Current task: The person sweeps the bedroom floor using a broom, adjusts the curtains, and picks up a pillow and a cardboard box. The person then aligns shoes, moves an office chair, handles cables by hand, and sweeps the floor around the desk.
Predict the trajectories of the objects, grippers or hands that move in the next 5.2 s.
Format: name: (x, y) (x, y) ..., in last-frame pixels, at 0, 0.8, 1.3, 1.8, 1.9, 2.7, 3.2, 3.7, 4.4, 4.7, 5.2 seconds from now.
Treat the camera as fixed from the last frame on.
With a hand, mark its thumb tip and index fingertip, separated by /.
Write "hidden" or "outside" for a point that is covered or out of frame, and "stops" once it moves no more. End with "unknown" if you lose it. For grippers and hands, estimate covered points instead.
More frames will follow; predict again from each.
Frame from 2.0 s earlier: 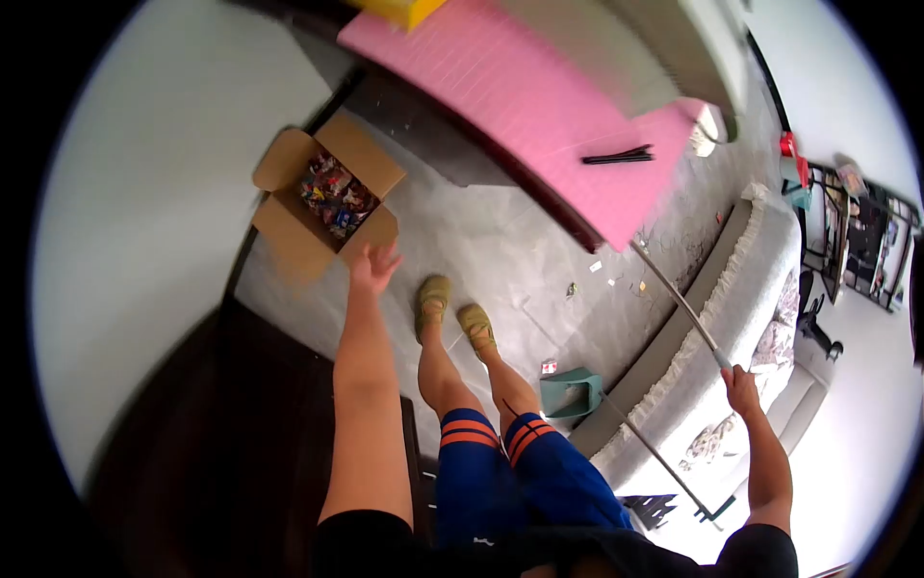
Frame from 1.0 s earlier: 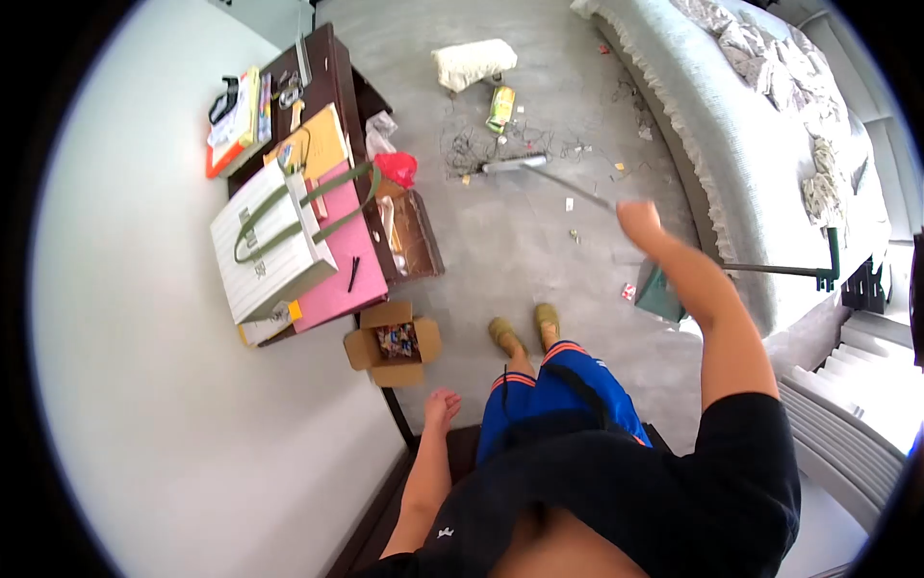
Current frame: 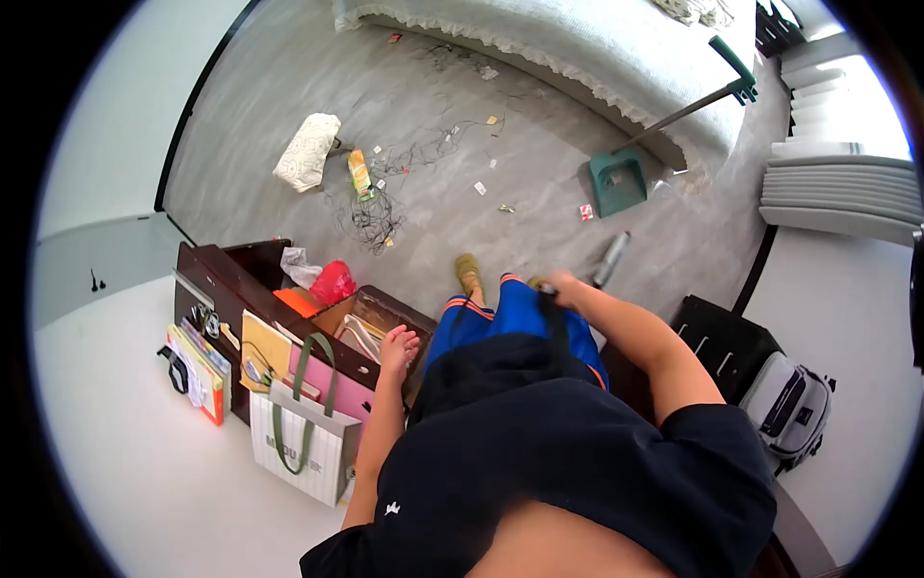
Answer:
broom with metal handle: (601, 272) (527, 211) (697, 278) (716, 256) (716, 239) (541, 131) (564, 134) (575, 184) (429, 93) (534, 77) (595, 112)
teal long-handled dustpan: (618, 181) (618, 181) (618, 181) (642, 173) (634, 169) (474, 249) (468, 259) (466, 258) (464, 254) (465, 254) (454, 255)
left hand: (408, 335)/(407, 328) (397, 247)/(399, 241) (714, 80)/(734, 53) (682, 88)/(669, 76) (643, 112)/(628, 106) (464, 355)/(455, 361) (403, 385)/(401, 390) (402, 382)/(401, 384) (404, 384)/(401, 388) (398, 381)/(391, 384) (389, 370)/(383, 370)
right hand: (544, 292)/(543, 289) (567, 315)/(571, 293) (676, 328)/(680, 323) (691, 285)/(694, 285) (680, 266)/(685, 265) (565, 195)/(559, 195) (592, 206)/(590, 190) (540, 205)/(542, 204) (481, 121)/(487, 116) (579, 106)/(580, 103) (548, 121)/(551, 120)

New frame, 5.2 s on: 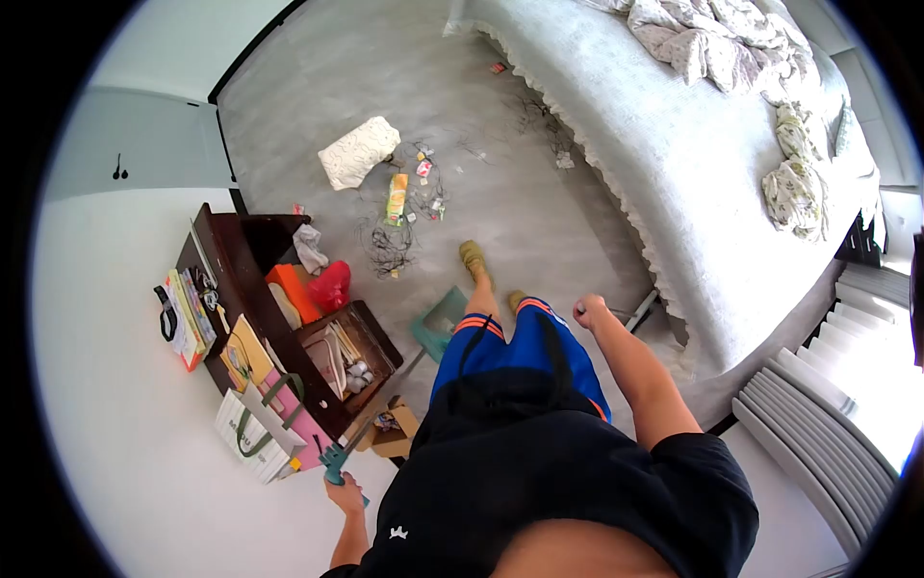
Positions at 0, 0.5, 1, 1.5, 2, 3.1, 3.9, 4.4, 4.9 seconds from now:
broom with metal handle: (627, 314) (528, 199) (404, 93) (422, 79) (382, 76) (333, 45) (385, 116) (355, 123) (418, 168)
teal long-handled dustpan: (437, 324) (404, 311) (379, 304) (443, 330) stops
cream bunny-print pillow: (358, 152) (358, 152) (358, 152) (358, 152) (358, 152) (345, 195) (466, 297) (532, 350) (543, 354)
left hand: (343, 474)/(338, 470) (349, 468)/(343, 471) (311, 471)/(310, 454) (341, 205)/(342, 216) (372, 136)/(378, 152) (351, 202)/(350, 206) (486, 295)/(485, 297) (551, 344)/(550, 345) (568, 345)/(566, 347)
right hand: (580, 296)/(584, 295) (471, 207)/(472, 204) (411, 118)/(412, 116) (445, 90)/(450, 83) (384, 74)/(387, 72) (371, 30)/(374, 29) (377, 88)/(380, 85) (417, 86)/(421, 85) (465, 109)/(475, 106)

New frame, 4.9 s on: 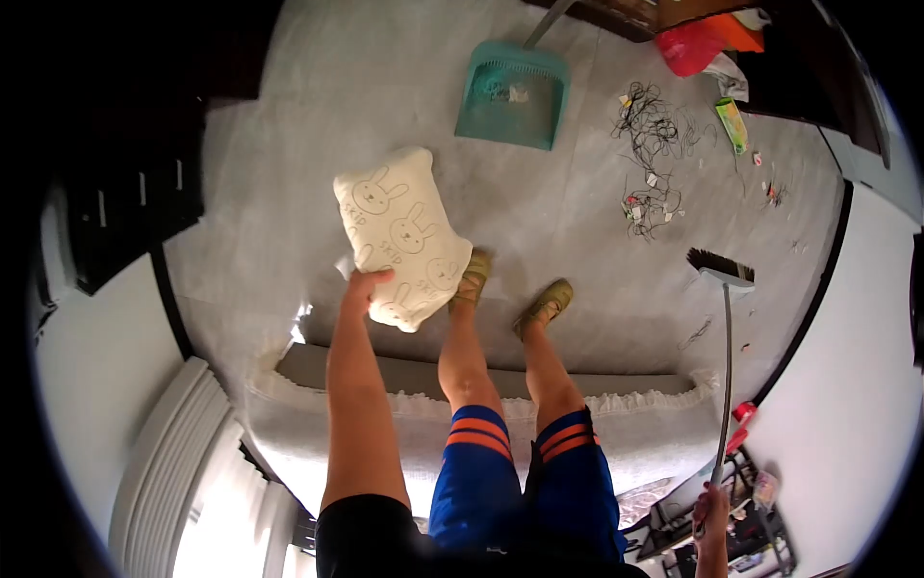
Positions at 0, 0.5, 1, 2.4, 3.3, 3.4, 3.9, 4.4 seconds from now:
broom with metal handle: (728, 361) (690, 276) (697, 317) (825, 340) (834, 290) (839, 283) (812, 185) (821, 253)
teal long-handled dustpan: (513, 94) (513, 94) (513, 94) (513, 94) (513, 94) (835, 150) (865, 206) (883, 250)
cream bunny-print pillow: (401, 237) (362, 261) (383, 273) (408, 270) stops
yellow-green drink carton: (732, 124) (732, 124) (732, 124) (732, 124) (732, 124) (732, 124) (732, 124) (849, 184)
tangle of black wires: (650, 127) (650, 127) (650, 127) (650, 127) (846, 268) (737, 229) stops
left hand: (391, 277)/(386, 261) (358, 301)/(331, 296) (429, 346)/(431, 341) unknown
right hand: (717, 485)/(708, 485) (714, 467)/(705, 472) (734, 433)/(736, 421) (799, 443)/(802, 433) (822, 365)/(820, 366) (827, 371)/(824, 371) (813, 254)/(805, 263) (805, 325)/(800, 329)

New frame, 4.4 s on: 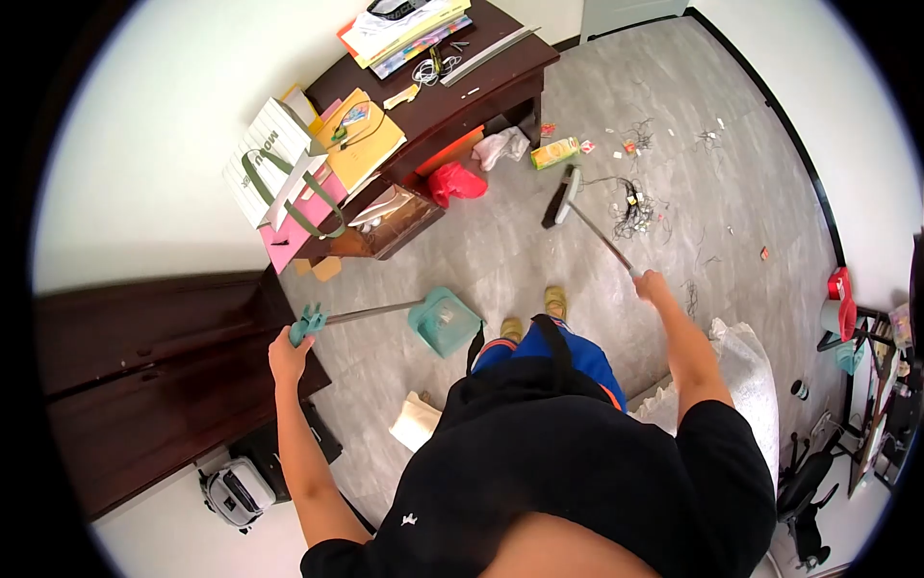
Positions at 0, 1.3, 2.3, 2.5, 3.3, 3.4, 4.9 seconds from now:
broom with metal handle: (592, 227) (621, 233) (694, 254) (718, 212) (724, 315) (721, 319) (783, 289)
teal long-handled dustpan: (442, 321) (549, 250) (610, 197) (619, 187) (702, 148) (710, 153) (751, 160)
yellow-green drink carton: (554, 152) (619, 102) stops
left hand: (309, 338)/(297, 338) (408, 230)/(399, 233) (553, 101)/(544, 103) (585, 89)/(576, 93) (597, 55)/(591, 52) (602, 52)/(591, 45) (652, 70)/(651, 59)
right hand: (632, 284)/(641, 285) (670, 283)/(677, 294) (744, 300)/(747, 304) (743, 255)/(741, 255) (712, 332)/(714, 334) (713, 314)/(715, 317) (768, 261)/(770, 260)

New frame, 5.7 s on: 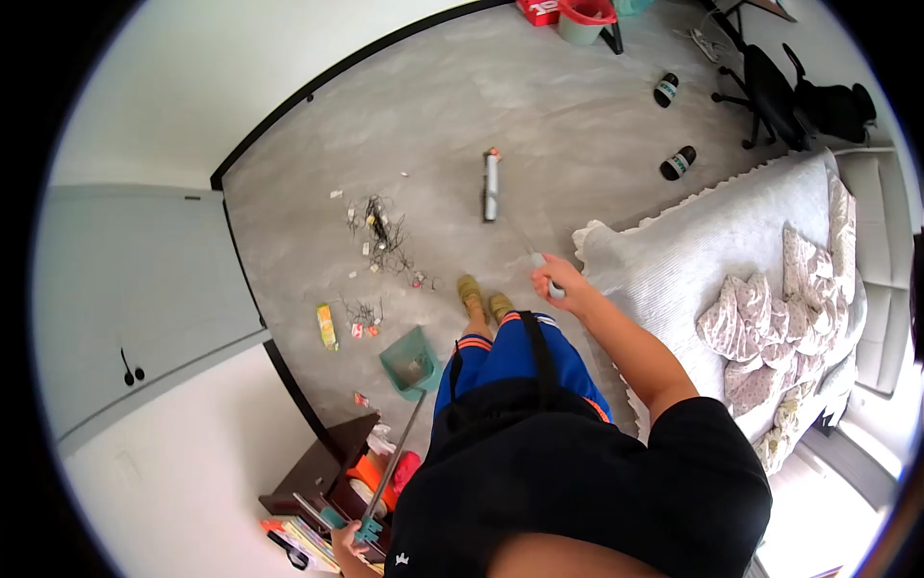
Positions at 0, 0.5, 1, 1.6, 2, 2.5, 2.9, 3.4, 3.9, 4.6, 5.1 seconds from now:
broom with metal handle: (515, 231) (536, 175) (461, 137) (675, 125) (605, 66) (610, 24) (626, 11) outside (516, 6) (532, 39) (529, 35)
small orange packet: (494, 152) (494, 152) (370, 169) (347, 185) stops
left hand: (357, 525)/(353, 525) (325, 444)/(324, 442) (267, 308)/(265, 301) (454, 183)/(451, 179) (514, 104)/(508, 108) (514, 64)/(510, 69) (495, 45)/(491, 51) (547, 10)/(552, 15) (543, 7)/(542, 10) (566, 26)/(561, 32) (564, 24)/(560, 31)
right hand: (534, 274)/(535, 262) (497, 226)/(498, 220) (493, 172)/(488, 166) (643, 137)/(647, 138) (579, 87)/(578, 86) (627, 46)/(624, 46) (604, 26)/(606, 25) outside outside (544, 5)/(549, 12) (542, 6)/(548, 10)

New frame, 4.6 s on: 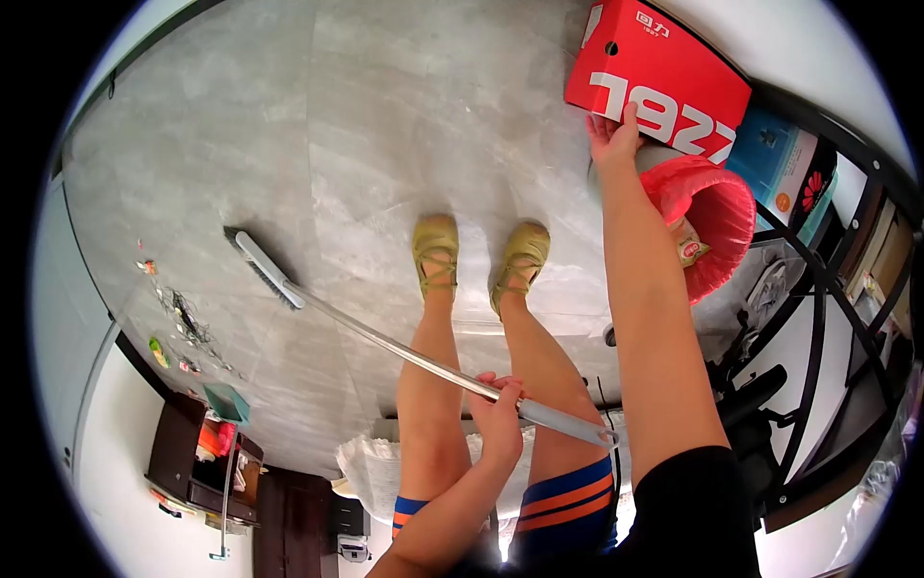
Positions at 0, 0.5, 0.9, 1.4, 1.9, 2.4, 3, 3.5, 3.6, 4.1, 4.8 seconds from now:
broom with metal handle: (404, 351) (407, 338) (414, 332) (411, 335) (416, 354) (351, 465) outside outside outside outside (651, 517)
red 1927 shoebox: (660, 84) (664, 82) (658, 80) (528, 41) (213, 84) stops
trash bin with red liner: (699, 228) (699, 228) (699, 228) (699, 228) (699, 228) (641, 236) (357, 356) stops
left hand: (514, 385)/(492, 376) (519, 375)/(497, 367) (521, 372)/(499, 364) (522, 373)/(500, 367) (507, 382)/(488, 373) (411, 495)/(396, 484) outside outside outside (349, 550)/(351, 547) outside
right hand: (636, 102)/(630, 111) (629, 95)/(634, 105) (713, 81)/(731, 96) (622, 66)/(644, 58) (590, 287)/(557, 274) (628, 291)/(634, 280) (430, 432)/(448, 396) outside outside outside (589, 532)/(579, 536)

